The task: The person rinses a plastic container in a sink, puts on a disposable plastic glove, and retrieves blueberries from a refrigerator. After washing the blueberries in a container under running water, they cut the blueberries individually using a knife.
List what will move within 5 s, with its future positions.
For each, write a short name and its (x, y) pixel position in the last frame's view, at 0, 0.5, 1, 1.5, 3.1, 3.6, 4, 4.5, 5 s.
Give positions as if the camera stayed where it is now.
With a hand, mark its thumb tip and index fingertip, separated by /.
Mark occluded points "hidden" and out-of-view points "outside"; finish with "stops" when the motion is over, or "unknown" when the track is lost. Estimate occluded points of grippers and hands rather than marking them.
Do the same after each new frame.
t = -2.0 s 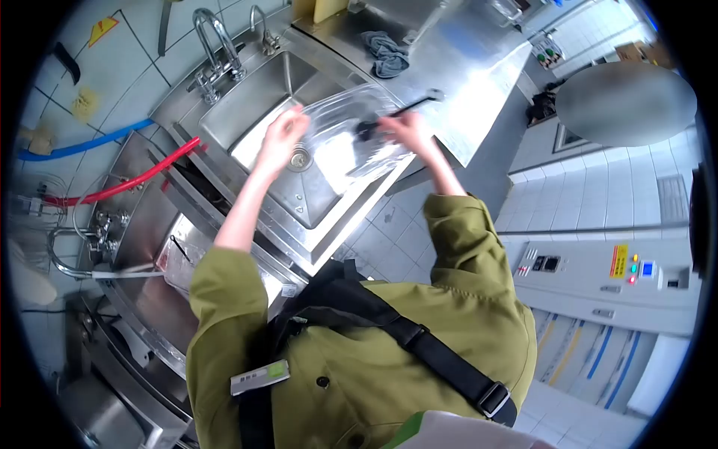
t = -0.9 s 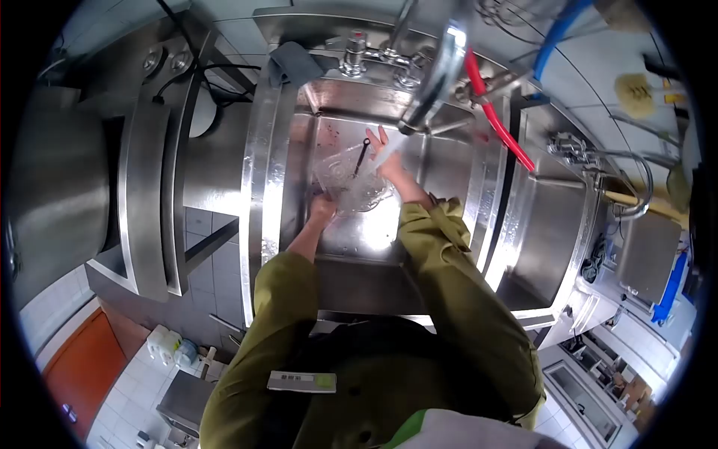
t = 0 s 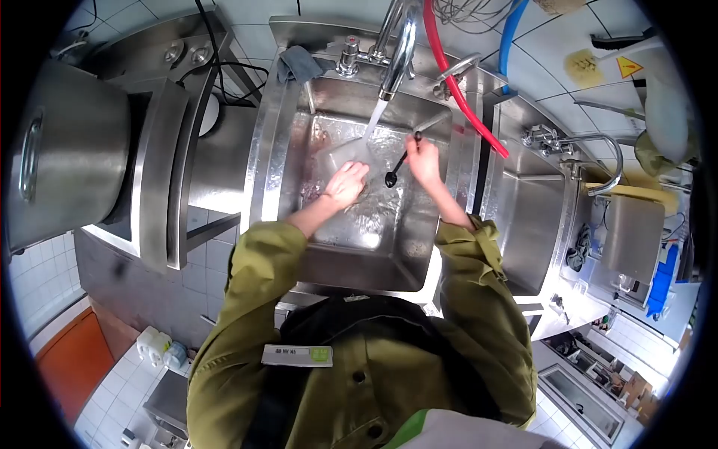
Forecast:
clear square plastic container: (346, 166) (348, 150) (339, 175) (359, 184) (594, 295) (594, 295) (594, 295) hidden hidden
black measuring spoon: (402, 161) (405, 136) (428, 113) hidden (597, 289) (597, 289) hidden hidden hidden
left hand: (361, 183)/(362, 180) (365, 150)/(357, 151) (350, 207)/(350, 206) (357, 192)/(365, 185) (582, 308)/(580, 306) (577, 374)/(573, 373) (582, 352)/(581, 350) (614, 326)/(615, 324) (617, 319)/(617, 316)
right hand: (404, 137)/(408, 150) (409, 111)/(413, 116) (419, 63)/(431, 73) (422, 180)/(425, 177) (496, 402)/(497, 399) (540, 380)/(538, 379) (556, 357)/(554, 356) (625, 301)/(625, 300) (625, 273)/(627, 270)

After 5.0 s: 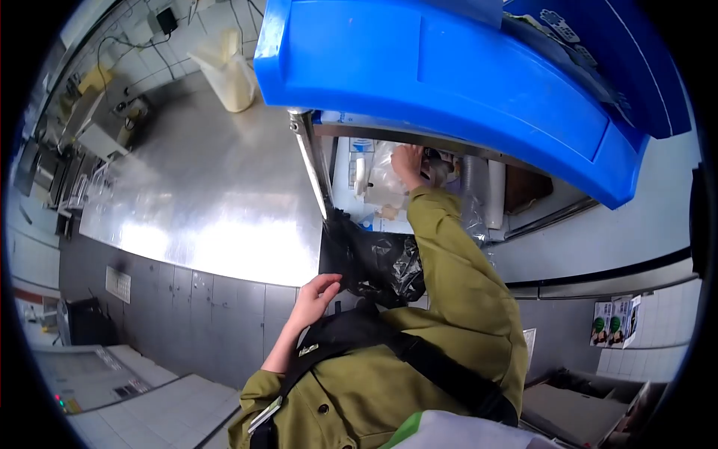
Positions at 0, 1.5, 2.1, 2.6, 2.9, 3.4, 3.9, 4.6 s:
clear disposable plastic glove: hidden (436, 261) (422, 276) (409, 273) (406, 273) (397, 276) (392, 274) (339, 253)
left hand: (339, 285)/(340, 275) (397, 250)/(399, 249) (393, 272)/(397, 273) (391, 273)/(386, 277) (384, 271)/(379, 272) (384, 262)/(380, 256) (392, 281)/(397, 278) (339, 251)/(344, 248)
right hand: (396, 149)/(402, 140) (478, 222)/(487, 207) (403, 287)/(406, 286) (392, 284)/(393, 284) (401, 281)/(399, 283) (409, 269)/(420, 263) (401, 269)/(405, 268) (345, 282)/(349, 280)

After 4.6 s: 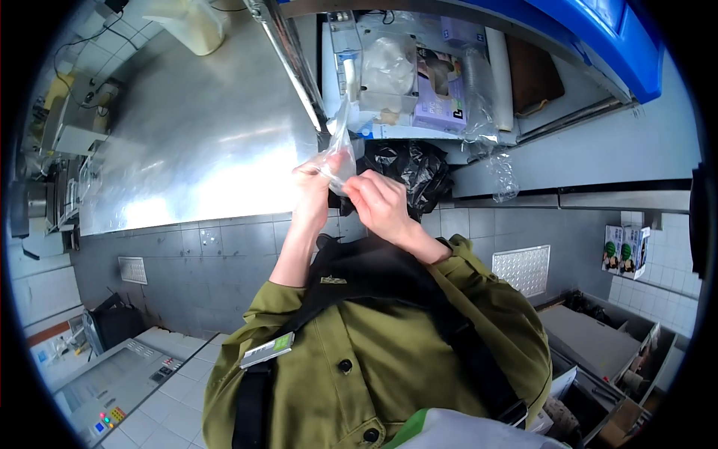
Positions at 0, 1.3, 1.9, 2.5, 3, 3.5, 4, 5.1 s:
clear disposable plastic glove: (337, 157) (184, 294) (180, 373) (145, 370) (116, 343) (106, 341) (107, 340) (114, 338)
left hand: (337, 154)/(342, 152) (168, 298)/(179, 271) (175, 380)/(167, 351) (144, 383)/(127, 361) (121, 352)/(107, 336) (102, 351)/(92, 328) (98, 358)/(90, 334) (111, 343)/(112, 316)
right hand: (348, 189)/(353, 186) (204, 326)/(203, 324) (185, 376)/(173, 366) (116, 319)/(118, 317) (128, 353)/(126, 353) (99, 327)/(95, 316) (91, 308)/(92, 308) (119, 352)/(108, 345)

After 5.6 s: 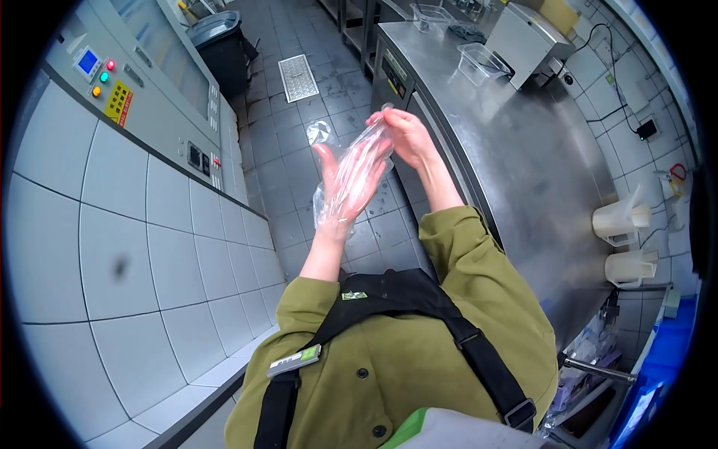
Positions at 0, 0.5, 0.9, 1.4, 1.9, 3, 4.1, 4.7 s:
clear disposable plastic glove: (350, 174) (358, 170) (358, 152) (364, 154) hidden hidden hidden hidden
short steel refrigerator door: (424, 168) (424, 168) (424, 168) (424, 168) (424, 168) (388, 158) (313, 141) (329, 142)
left hand: (314, 145)/(377, 136) (322, 144)/(377, 128) (318, 142)/(367, 123) (397, 146)/(372, 123) (403, 158)/(408, 153) (373, 191)/(368, 204) (279, 119)/(270, 113) (288, 202)/(298, 202)
right hand: (385, 110)/(372, 122) (385, 101)/(389, 107) (353, 191)/(354, 181) (380, 185)/(390, 167) (397, 207)/(414, 189) (434, 263)/(435, 258) (361, 223)/(361, 218) (300, 213)/(295, 206)

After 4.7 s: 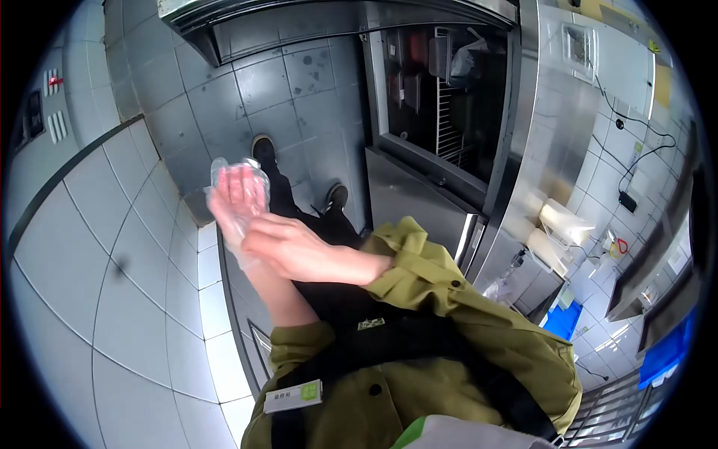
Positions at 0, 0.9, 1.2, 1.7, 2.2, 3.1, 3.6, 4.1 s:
short steel refrigerator door: (303, 25) (430, 96) (552, 164) (552, 164) hidden hidden hidden hidden
left hand: (208, 186)/(221, 167) (333, 202)/(314, 200) (518, 180)/(496, 160) unknown
right hand: (268, 256)/(254, 249) (461, 243)/(467, 226) (497, 238)/(501, 216) (630, 66)/(626, 47) (608, 161)/(601, 150) outside outside outside

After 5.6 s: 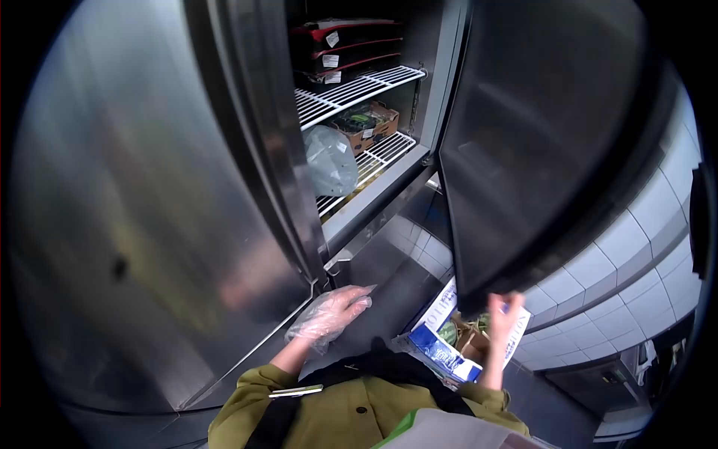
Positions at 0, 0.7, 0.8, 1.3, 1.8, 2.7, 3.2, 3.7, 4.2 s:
upright steel refrigerator door: (538, 157) (515, 142) (515, 142) (515, 142) (515, 142) hidden hidden hidden hidden
clear clamshell box of blueberries: (368, 114) (368, 114) (362, 124) (376, 113) (396, 242) hidden hidden hidden hidden
left hand: (368, 303)/(369, 289) (325, 195)/(298, 186) (319, 193)/(284, 191) (313, 198)/(278, 203) (342, 312)/(276, 281) unknown
right hand: (490, 296)/(505, 291) (378, 115)/(381, 112) (362, 117)/(369, 113) (378, 110)/(381, 111) (410, 224)/(395, 210) unknown

